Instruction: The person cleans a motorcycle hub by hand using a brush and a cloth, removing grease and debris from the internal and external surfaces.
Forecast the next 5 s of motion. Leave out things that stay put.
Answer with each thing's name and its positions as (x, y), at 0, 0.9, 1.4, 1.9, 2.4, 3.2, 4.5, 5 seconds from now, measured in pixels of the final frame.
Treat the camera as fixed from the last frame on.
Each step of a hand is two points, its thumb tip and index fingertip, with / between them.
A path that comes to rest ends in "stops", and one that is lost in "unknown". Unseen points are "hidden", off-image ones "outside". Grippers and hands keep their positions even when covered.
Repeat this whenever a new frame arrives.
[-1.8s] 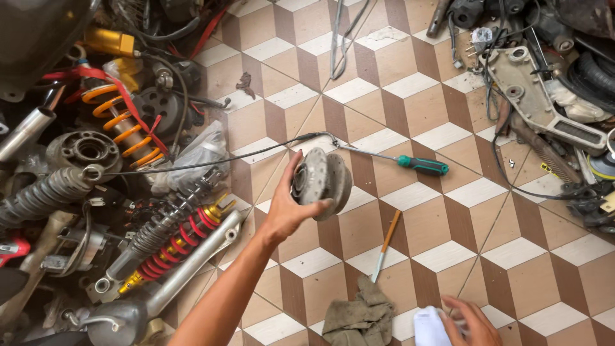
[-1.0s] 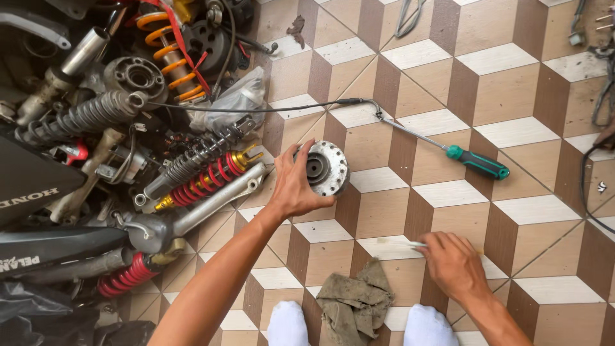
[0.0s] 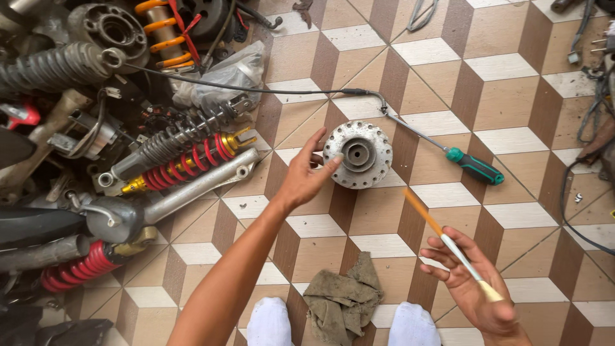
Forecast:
small brush with orange handle and white ferrule: (452, 245) (418, 153) (390, 137) (376, 125) (390, 134) (393, 164) (372, 159) (365, 158)
left hand: (342, 166)/(321, 129) (335, 141)/(337, 143) (339, 144)/(342, 140) (339, 142)/(344, 138) (341, 143)/(342, 142) stops
right hand: (510, 300)/(445, 228) (443, 168)/(416, 151) (404, 136)/(384, 127) (380, 117)/(363, 116) (407, 140)/(402, 122) (397, 163)/(399, 166) (385, 160)/(398, 166) (372, 165)/(387, 168)

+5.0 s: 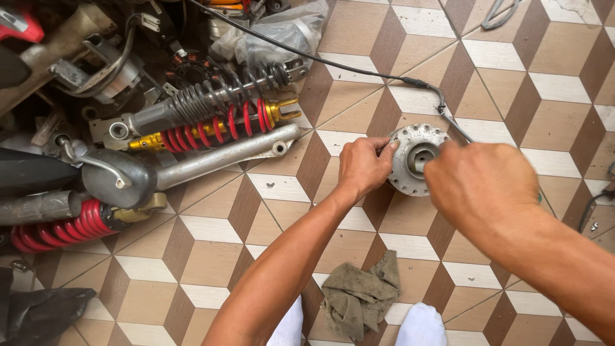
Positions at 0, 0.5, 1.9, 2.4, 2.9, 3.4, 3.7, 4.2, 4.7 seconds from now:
grey metal motorcycle wheel hub: (417, 160) (423, 167) (418, 174) (425, 169) (406, 138) (401, 136) stops
small brush with orange handle and white ferrule: (423, 161) (474, 151) (474, 173) (491, 180) (475, 173) (448, 194) (459, 179) (444, 181) (455, 161)
left hand: (395, 143)/(392, 141) (396, 149)/(392, 143) (404, 149)/(388, 163) (414, 152)/(397, 163) (414, 147)/(393, 156) (417, 151)/(393, 161) (411, 141)/(389, 150) (409, 136)/(387, 145) (406, 133)/(384, 146)
right hand: (450, 172)/(466, 179) (495, 156)/(493, 153) (506, 206)/(497, 185) (509, 198)/(494, 186) (505, 192)/(484, 172) (467, 219)/(451, 193) (478, 199)/(462, 175) (470, 193)/(450, 177) (472, 181)/(458, 165)

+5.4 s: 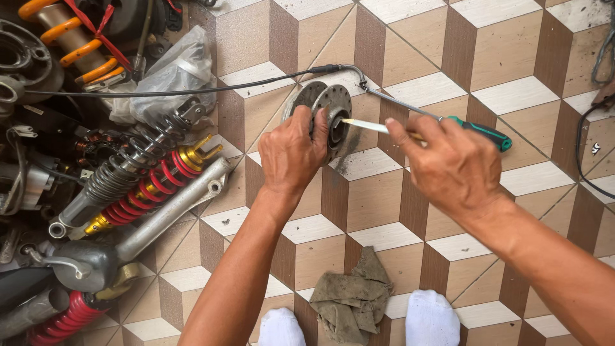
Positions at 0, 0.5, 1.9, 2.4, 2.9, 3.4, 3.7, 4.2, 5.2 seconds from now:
grey metal motorcycle wheel hub: (322, 115) (322, 114) (322, 120) (324, 119) (323, 119) (323, 114) (323, 114) (322, 117) (324, 129)
small brush with orange handle and white ferrule: (388, 130) (386, 134) (375, 153) (383, 116) (386, 132) (383, 136) (381, 112) (361, 128) (442, 135)
left hand: (325, 111)/(311, 130) (327, 111)/(312, 130) (314, 109)/(304, 129) (319, 106)/(306, 126) (319, 105)/(306, 126) (317, 104)/(305, 124) (319, 100)/(305, 122) (318, 101)/(305, 123) (326, 157)/(322, 145)
right hand: (410, 145)/(393, 132) (413, 147)/(389, 132) (389, 160)/(378, 153) (408, 119)/(390, 115) (405, 137)/(390, 123) (412, 139)/(387, 132) (410, 121)/(385, 109) (386, 133)/(385, 118) (454, 145)/(447, 128)

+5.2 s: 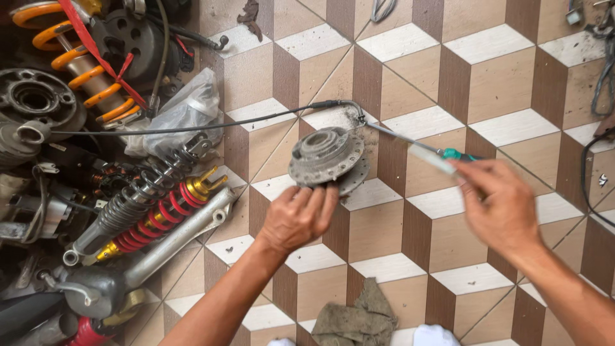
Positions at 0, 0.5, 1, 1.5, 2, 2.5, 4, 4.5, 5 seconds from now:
grey metal motorcycle wheel hub: (329, 161) (325, 174) (304, 167) (315, 160) (319, 155) (319, 155) (342, 157) (321, 140) (309, 139)
small brush with orange handle and white ferrule: (448, 167) (419, 191) (391, 168) (370, 172) (378, 157) (376, 159) (388, 190) (393, 180) (361, 167)
left hand: (331, 189)/(327, 177) (310, 212)/(304, 191) (272, 176)/(280, 187) (295, 156)/(291, 173) (307, 146)/(298, 161) (300, 147)/(292, 163) (354, 170)/(333, 173) (318, 130)/(296, 112) (303, 116)/(280, 111)
right hand: (460, 177)/(453, 160) (428, 197)/(416, 182) (421, 183)/(397, 165) (398, 174)/(377, 158) (403, 161)/(383, 152) (403, 163)/(379, 162) (415, 202)/(393, 186) (406, 194)/(393, 175) (390, 166)/(364, 158)

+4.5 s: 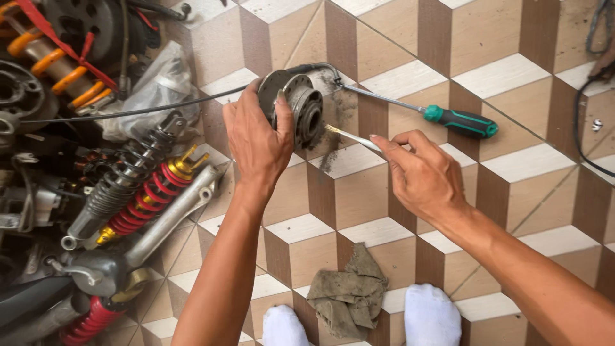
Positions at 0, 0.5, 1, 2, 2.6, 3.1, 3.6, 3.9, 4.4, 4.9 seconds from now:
small brush with orange handle and white ferrule: (375, 146) (336, 135) (349, 115) (349, 126) (351, 117) (335, 124) (325, 108) (334, 103) (326, 128) (328, 123)
left hand: (286, 98)/(261, 80) (269, 84)/(246, 81) (286, 79)/(261, 73) (286, 78)/(263, 72) (282, 78)/(261, 74) (277, 76)/(257, 74) (275, 76)/(255, 75) (276, 77)/(256, 75) (273, 75)/(253, 76) (266, 74)/(247, 80)
right hand: (391, 160)/(374, 141) (367, 131)/(338, 124) (377, 122)/(354, 112) (378, 126)/(355, 120) (385, 137)/(355, 124) (370, 125)/(345, 121) (346, 127)/(334, 117) (349, 107)/(329, 100) (342, 124)/(334, 112) (352, 137)/(340, 127)

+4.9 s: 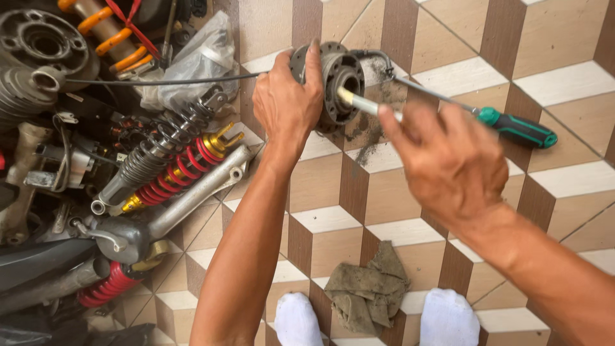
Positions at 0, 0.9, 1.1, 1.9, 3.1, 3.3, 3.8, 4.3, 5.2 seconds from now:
grey metal motorcycle wheel hub: (330, 85) (328, 93) (328, 95) (325, 92) (322, 92) (320, 92) (318, 92) (321, 93) (345, 88)
small brush with orange handle and white ferrule: (381, 111) (383, 96) (406, 96) (376, 108) (395, 124) (403, 97) (396, 127) (377, 109) (398, 99)
left hand: (316, 51)/(292, 55) (316, 65)/(296, 58) (316, 64)/(296, 57) (308, 62)/(291, 59) (295, 60)/(281, 61) (292, 61)/(278, 66) (290, 62)/(277, 69) (295, 69)/(280, 74) (345, 63)/(318, 65)
right hand: (407, 129)/(394, 116) (433, 95)/(398, 89) (436, 100)/(399, 86) (413, 107)/(384, 101) (418, 133)/(392, 119) (419, 118)/(401, 103) (411, 135)/(391, 120) (397, 132)/(381, 106) (418, 113)/(393, 108)

